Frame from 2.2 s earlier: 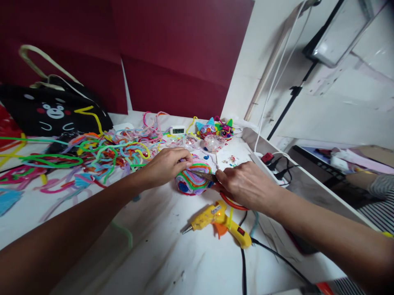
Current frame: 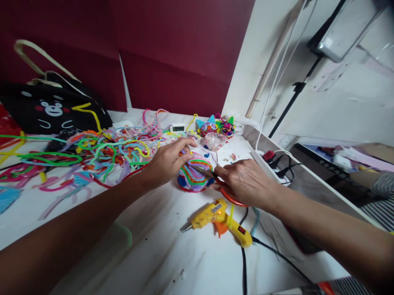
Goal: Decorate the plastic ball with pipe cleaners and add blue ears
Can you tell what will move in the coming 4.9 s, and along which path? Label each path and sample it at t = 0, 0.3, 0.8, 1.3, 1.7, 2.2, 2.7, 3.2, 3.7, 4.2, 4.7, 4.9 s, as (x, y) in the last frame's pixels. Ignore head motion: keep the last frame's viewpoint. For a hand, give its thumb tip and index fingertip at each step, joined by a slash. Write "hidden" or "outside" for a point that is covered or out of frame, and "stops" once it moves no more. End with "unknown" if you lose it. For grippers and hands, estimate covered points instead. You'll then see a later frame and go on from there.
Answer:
red-handled scissors: (222, 184) (223, 184) (222, 183) (241, 179) (236, 183) (236, 187) (234, 194) stops
left hand: (191, 154)/(195, 146) (190, 152)/(193, 143) (188, 149)/(189, 142) (180, 142)/(176, 140) (170, 153)/(170, 153) (183, 170)/(185, 152) (183, 168)/(186, 157) (183, 169)/(186, 161) (183, 170)/(185, 162) (184, 170)/(185, 162) (186, 165)/(185, 159) (186, 165)/(185, 158)
right hand: (211, 184)/(221, 177) (209, 189)/(221, 178) (206, 192)/(217, 178) (231, 177)/(238, 178) (236, 185)/(236, 180) (208, 176)/(207, 166) (200, 179)/(199, 169) (200, 179)/(198, 170) (234, 218)/(227, 210) (229, 219)/(212, 208) (236, 214)/(230, 221) (247, 226)/(247, 235)

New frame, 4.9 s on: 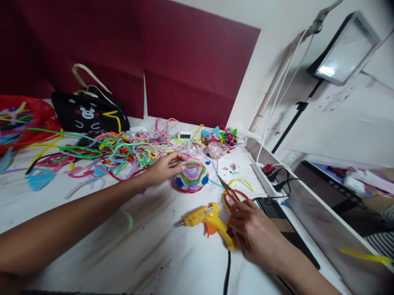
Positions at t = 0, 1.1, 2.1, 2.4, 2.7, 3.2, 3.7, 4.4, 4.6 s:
yellow hot glue gun: (209, 218) (212, 215) (241, 136) (233, 162) (228, 174) (224, 181) stops
right hand: (235, 230)/(234, 238) (219, 234)/(222, 231) (242, 156)/(238, 156) (231, 179)/(235, 171) (225, 188)/(230, 174) (222, 195)/(226, 186) (219, 194)/(224, 185) stops

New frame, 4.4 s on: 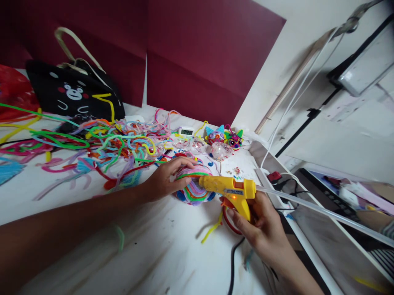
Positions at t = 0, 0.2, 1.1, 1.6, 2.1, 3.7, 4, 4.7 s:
yellow hot glue gun: (233, 192) (232, 192) (235, 195) (236, 195) (236, 196) (236, 197) (234, 207) (229, 230)
right hand: (231, 210)/(235, 196) (231, 210)/(234, 197) (235, 215)/(238, 200) (235, 218)/(241, 214) (236, 219)/(246, 225) (235, 220)/(238, 215) unknown

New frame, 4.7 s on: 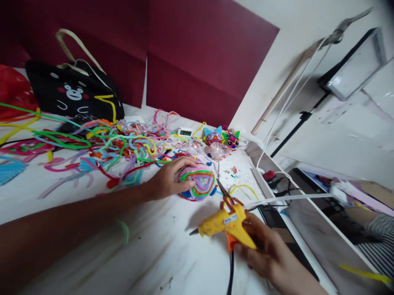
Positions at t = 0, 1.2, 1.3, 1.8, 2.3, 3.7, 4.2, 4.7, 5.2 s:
yellow hot glue gun: (228, 225) (217, 232) stops
left hand: (193, 184)/(196, 169) (195, 180)/(198, 170) (195, 180)/(198, 170) (195, 179)/(196, 169) (196, 177)/(196, 167) (196, 173)/(196, 164) stops
right hand: (235, 240)/(230, 219) (202, 182)/(206, 186) (203, 183)/(208, 185) (201, 180)/(214, 173) (210, 181)/(220, 171) (198, 173)/(207, 164) stops

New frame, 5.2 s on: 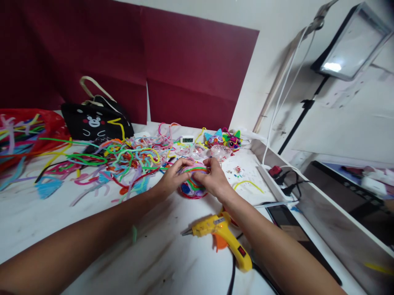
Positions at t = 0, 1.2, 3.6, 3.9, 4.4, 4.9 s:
right hand: (194, 173)/(203, 165) (203, 167)/(206, 162) (195, 177)/(201, 165) (198, 174)/(202, 165) (200, 170)/(204, 164) (207, 160)/(208, 160)

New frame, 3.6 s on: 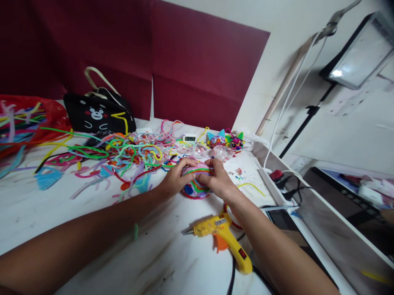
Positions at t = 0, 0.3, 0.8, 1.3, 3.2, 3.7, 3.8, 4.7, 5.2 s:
hot pink pipe cleaner: hidden hidden hidden hidden (62, 141) (90, 169) (94, 167) (202, 205) (203, 198)
left hand: (195, 176)/(196, 168) (196, 175)/(196, 167) (195, 173)/(196, 167) (192, 169)/(196, 161) (67, 145)/(65, 140) (95, 174)/(87, 176) (96, 168)/(89, 169) (198, 210)/(197, 218) (196, 201)/(197, 207)
right hand: (198, 176)/(205, 165) (201, 174)/(206, 165) (204, 170)/(207, 164) (212, 160)/(213, 160) (227, 219)/(222, 225) (224, 219)/(218, 223) (224, 219)/(218, 223) (205, 210)/(203, 223) (209, 198)/(210, 210)

